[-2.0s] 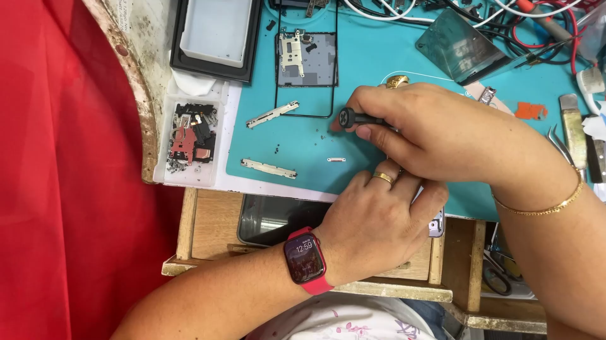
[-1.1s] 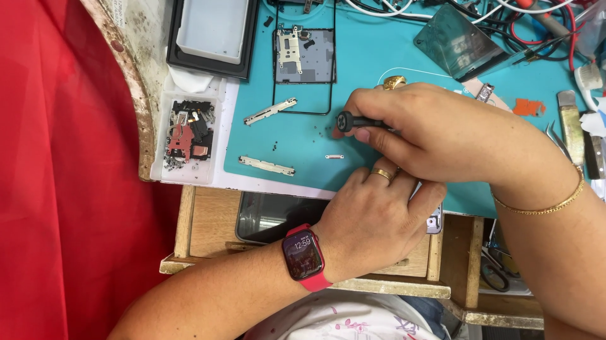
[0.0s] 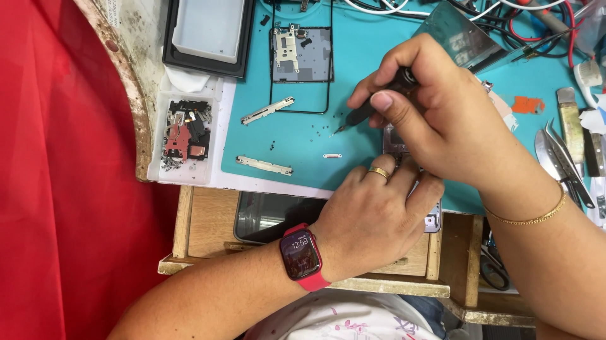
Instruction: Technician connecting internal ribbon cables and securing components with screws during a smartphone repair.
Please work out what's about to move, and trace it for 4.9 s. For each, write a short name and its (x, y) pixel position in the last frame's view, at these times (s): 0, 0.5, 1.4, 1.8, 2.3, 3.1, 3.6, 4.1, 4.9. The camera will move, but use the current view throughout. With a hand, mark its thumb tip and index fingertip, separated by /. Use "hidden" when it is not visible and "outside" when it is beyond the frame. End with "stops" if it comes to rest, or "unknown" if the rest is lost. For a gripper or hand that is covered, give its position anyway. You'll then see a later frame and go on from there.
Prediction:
dark precision screwdriver: (377, 102) (567, 112) (516, 157) stops
disassembled lilac flip phone: (413, 164) (423, 160) (435, 160) stops
left hand: (419, 207)/(431, 180) (405, 178)/(432, 162) (426, 162)/(430, 171) (419, 162)/(430, 167) (416, 160)/(430, 166) (412, 160)/(430, 165) (417, 160)/(430, 165) (408, 159)/(429, 162) (408, 160)/(428, 161)
right hand: (376, 93)/(386, 83) outside (540, 151)/(550, 143) (538, 151)/(548, 145) (536, 152)/(548, 146) (539, 154)/(548, 148) (540, 154)/(551, 150) stops

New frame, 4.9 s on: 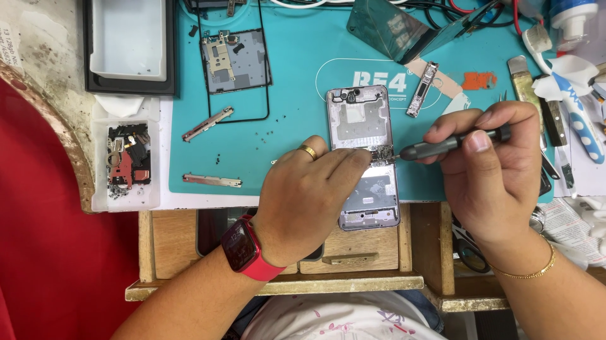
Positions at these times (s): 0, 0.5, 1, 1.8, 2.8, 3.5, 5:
dark precision screwdriver: (453, 144) (443, 147) (437, 149) (405, 136) (404, 139) (453, 154) (451, 146)
left hand: (344, 158)/(362, 157) (331, 160)/(358, 166) (332, 160)/(357, 166) (348, 158)/(357, 162) (350, 162)/(358, 163) (358, 158)/(358, 159) (363, 161)/(353, 134)
right hand: (476, 137)/(486, 129) (462, 147)/(478, 136) (450, 151)/(467, 137) (395, 146)/(394, 113) (387, 150)/(387, 132) (430, 163)/(495, 144) (431, 154)/(491, 130)

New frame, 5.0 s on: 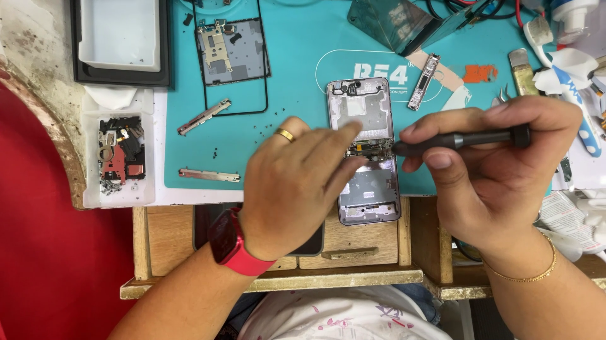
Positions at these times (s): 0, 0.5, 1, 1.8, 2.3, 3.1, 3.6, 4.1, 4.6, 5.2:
dark precision screwdriver: (456, 141) (423, 137) (389, 147) (386, 131) (383, 133) (508, 111) (529, 102) (537, 94) (559, 83) (499, 113)
right hand: (436, 148)/(498, 124) (406, 147)/(443, 116) (387, 154)/(374, 135) (381, 145)/(387, 113) (377, 146)/(388, 121) (466, 116)/(538, 88) (490, 103)/(578, 43) (503, 90)/(605, 14) (522, 79)/outside (497, 120)/(501, 102)

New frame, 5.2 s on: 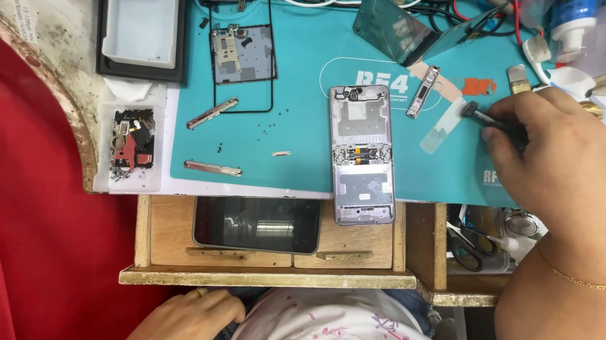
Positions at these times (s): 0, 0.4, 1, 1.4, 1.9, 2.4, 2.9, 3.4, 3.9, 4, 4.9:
disassembled lilac flip phone: (363, 154) (363, 154) (361, 154) (351, 154) (351, 154) (356, 156) (362, 141) (368, 159) (366, 144) (360, 133) (352, 120)
metal hinge cover: (423, 92) (423, 92) (423, 92) (423, 92) (423, 92) (423, 92) (423, 92) (423, 92) (423, 92) (427, 85) (467, 175)
left hand: outside/(238, 327) (238, 272)/(244, 259) (278, 57)/(286, 43) (262, 68)/(273, 56) (295, 94)/(298, 80) (305, 97)/(305, 86) (293, 126)/(319, 77) (370, 149)/(364, 103) (368, 200)/(347, 99) (366, 188)/(342, 88) (361, 157)/(338, 84)
right hand: (492, 130)/(497, 113) (412, 167)/(369, 144) (381, 167)/(352, 138) (395, 145)/(392, 134) (355, 230)/(419, 152) (341, 211)/(403, 126) (378, 208)/(407, 116) (455, 135)/(368, 177) (446, 118)/(447, 95) (433, 126)/(430, 102) (491, 186)/(485, 181)

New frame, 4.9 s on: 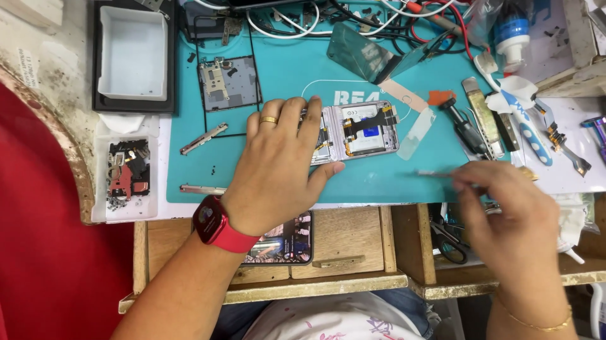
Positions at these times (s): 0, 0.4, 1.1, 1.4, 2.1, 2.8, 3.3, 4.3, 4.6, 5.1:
metal hinge cover: (439, 174) (402, 186) (398, 186) (398, 186) (400, 184) (398, 188) (398, 187) (386, 185) (384, 183) (375, 185)
curved metal tweezers: (485, 132) (485, 132) (481, 133) (483, 137) (525, 133) (562, 136) (468, 151) (459, 157) stops
white cleaning wipe: (512, 95) (512, 95) (512, 95) (512, 95) (512, 95) (512, 95) (512, 95) (523, 98) (542, 103) (373, 186)
left hand: (345, 165)/(318, 102) (341, 165)/(331, 105) (344, 158)/(351, 140) (348, 165)/(353, 146) (375, 191)/(380, 181) (370, 193)/(385, 184) (370, 192)/(385, 182) (358, 185)/(374, 173) (357, 184)/(372, 171) (353, 186)/(370, 166)
right hand: (460, 182)/(455, 178) (455, 192)/(431, 186) (494, 162)/(497, 149) (491, 165)/(505, 160) (545, 161)/(547, 147) (595, 160)/(577, 149) (496, 173)/(483, 164) (547, 87)/(543, 90) (593, 120)/(591, 73) (384, 195)/(373, 188)

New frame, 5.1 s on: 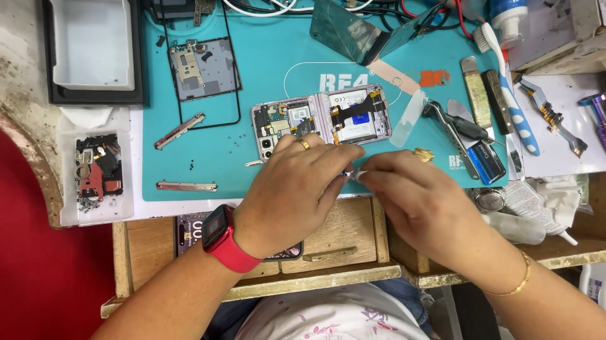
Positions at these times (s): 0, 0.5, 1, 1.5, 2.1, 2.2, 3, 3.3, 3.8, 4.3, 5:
white cleaning wipe: (363, 176) (366, 167) (366, 165) (364, 167) (373, 164) (371, 161) (431, 184) (401, 173) (375, 165) (380, 164) (382, 163)
left hand: (341, 176)/(358, 155) (337, 173)/(357, 144) (335, 174)/(358, 142) (333, 176)/(356, 140) (332, 180)/(354, 141) (332, 181)/(354, 142) (340, 182)/(354, 141) (346, 183)/(358, 146) (344, 177)/(358, 151) stops
right hand: (374, 185)/(362, 178) (382, 182)/(356, 179) (390, 183)/(358, 183) (382, 187)/(348, 182) (379, 193)/(346, 180) (385, 192)/(346, 179) (458, 178)/(444, 159) (411, 171)/(395, 167) (390, 179)/(366, 174) (402, 181)/(372, 181) (404, 182)/(373, 178)

